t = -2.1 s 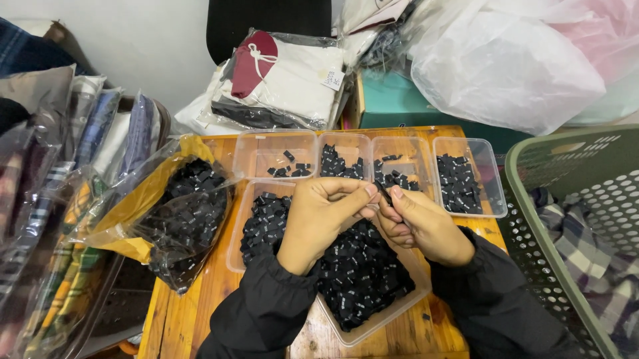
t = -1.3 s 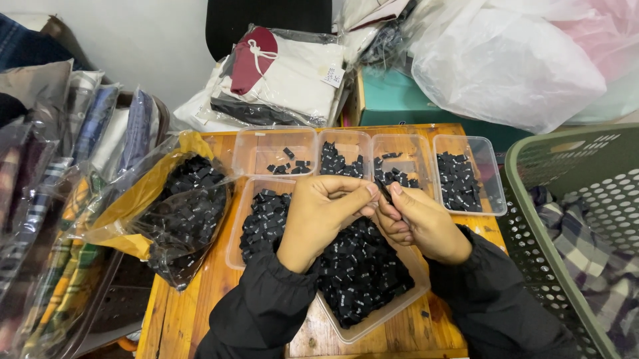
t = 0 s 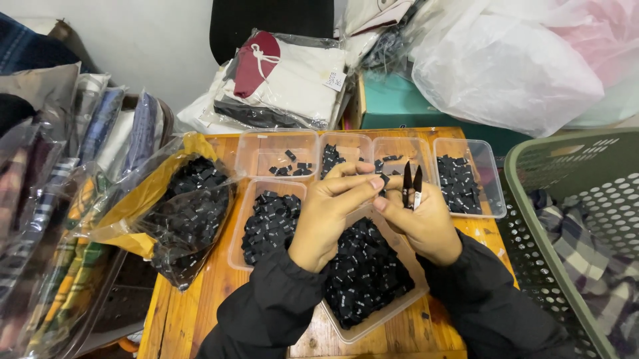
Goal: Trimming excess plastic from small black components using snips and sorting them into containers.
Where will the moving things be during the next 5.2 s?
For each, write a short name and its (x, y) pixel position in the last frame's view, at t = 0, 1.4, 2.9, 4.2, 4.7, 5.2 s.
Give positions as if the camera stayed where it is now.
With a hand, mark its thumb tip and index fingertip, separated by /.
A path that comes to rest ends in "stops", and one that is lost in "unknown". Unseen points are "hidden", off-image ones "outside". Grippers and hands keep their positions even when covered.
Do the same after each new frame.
black-bladed thread snips: (411, 191) (413, 187) (391, 195) stops
small black tag: (382, 187) (381, 178) stops
right hand: (375, 200)/(374, 186) (420, 168)/(388, 192) (394, 177)/(386, 210) (395, 177)/(389, 213) stops

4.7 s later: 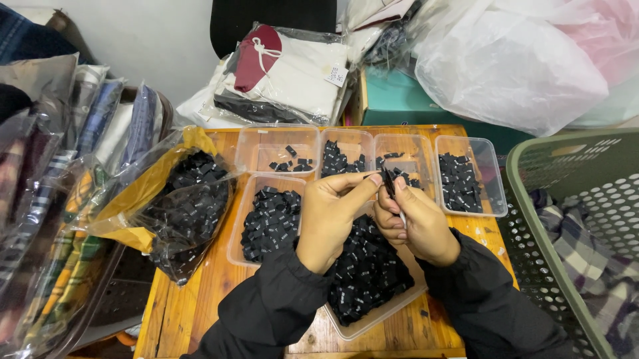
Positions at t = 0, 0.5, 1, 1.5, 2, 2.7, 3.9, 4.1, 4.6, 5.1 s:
black-bladed thread snips: (392, 191) (392, 190) (427, 172) (417, 166) (379, 217) (362, 238) (414, 198) (425, 203) (403, 287) (412, 271)
small black tag: hidden hidden hidden hidden hidden hidden (374, 215) (370, 215) (383, 230) (384, 215)
left hand: (381, 176)/(380, 170) (377, 174)/(379, 167) (383, 175)/(390, 169) (360, 177)/(364, 172) (341, 160)/(347, 153) (330, 158)/(336, 150) (370, 221)/(374, 217) (355, 210)/(360, 210) (363, 212)/(368, 202) (385, 220)/(388, 217)
right hand: (398, 175)/(392, 211) (401, 172)/(394, 208) (394, 176)/(391, 176) (388, 166)/(387, 164) (365, 225)/(358, 224) (368, 242)/(370, 237) (381, 222)/(379, 213) (384, 215)/(387, 208) (394, 234)/(387, 240) (397, 234)/(389, 214)

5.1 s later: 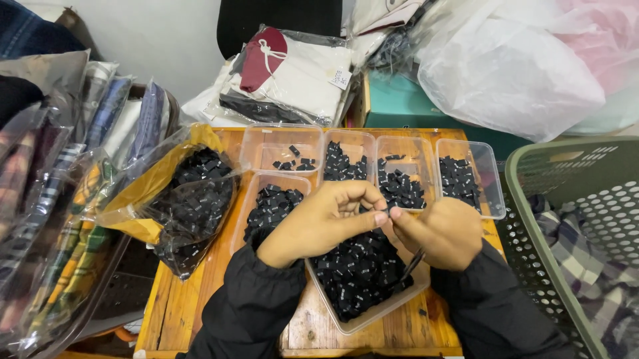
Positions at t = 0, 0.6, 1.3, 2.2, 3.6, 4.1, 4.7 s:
black-bladed thread snips: (412, 265) (402, 221) (396, 212) (393, 211) (393, 210) (392, 205) (435, 190)
small black tag: (387, 210) (380, 197) (380, 193) (378, 193) (375, 188) (374, 187) (387, 198)
left hand: (388, 214)/(391, 211) (378, 201)/(381, 203) (379, 196)/(381, 199) (377, 197)/(379, 198) (374, 193)/(376, 195) (375, 191)/(376, 192) (384, 203)/(390, 201)
right hand: (399, 230)/(392, 210) (404, 197)/(391, 240) (403, 195)/(394, 237) (401, 194)/(393, 235) (399, 191)/(391, 233) (403, 188)/(391, 230) (403, 191)/(396, 185)

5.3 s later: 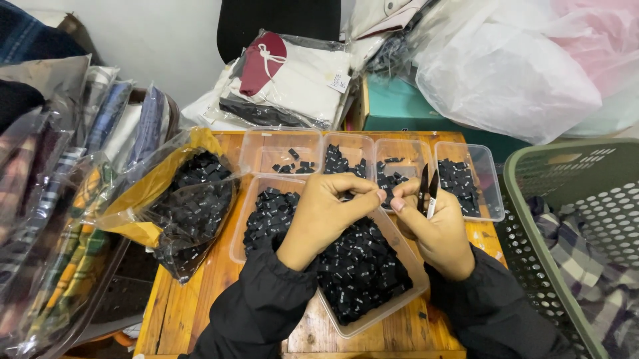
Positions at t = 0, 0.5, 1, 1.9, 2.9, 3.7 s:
black-bladed thread snips: (427, 195) (423, 192) (425, 195) (397, 208) stops
small black tag: (386, 201) (375, 193) (387, 198) (384, 187) stops
left hand: (382, 194)/(387, 189) (380, 202)/(379, 198) (383, 203)/(381, 200) (384, 189)/(388, 180) stops
right hand: (393, 201)/(392, 196) (400, 195)/(394, 193) (394, 199)/(392, 193) (404, 191)/(387, 225) (402, 189)/(390, 225) (409, 186)/(390, 220)

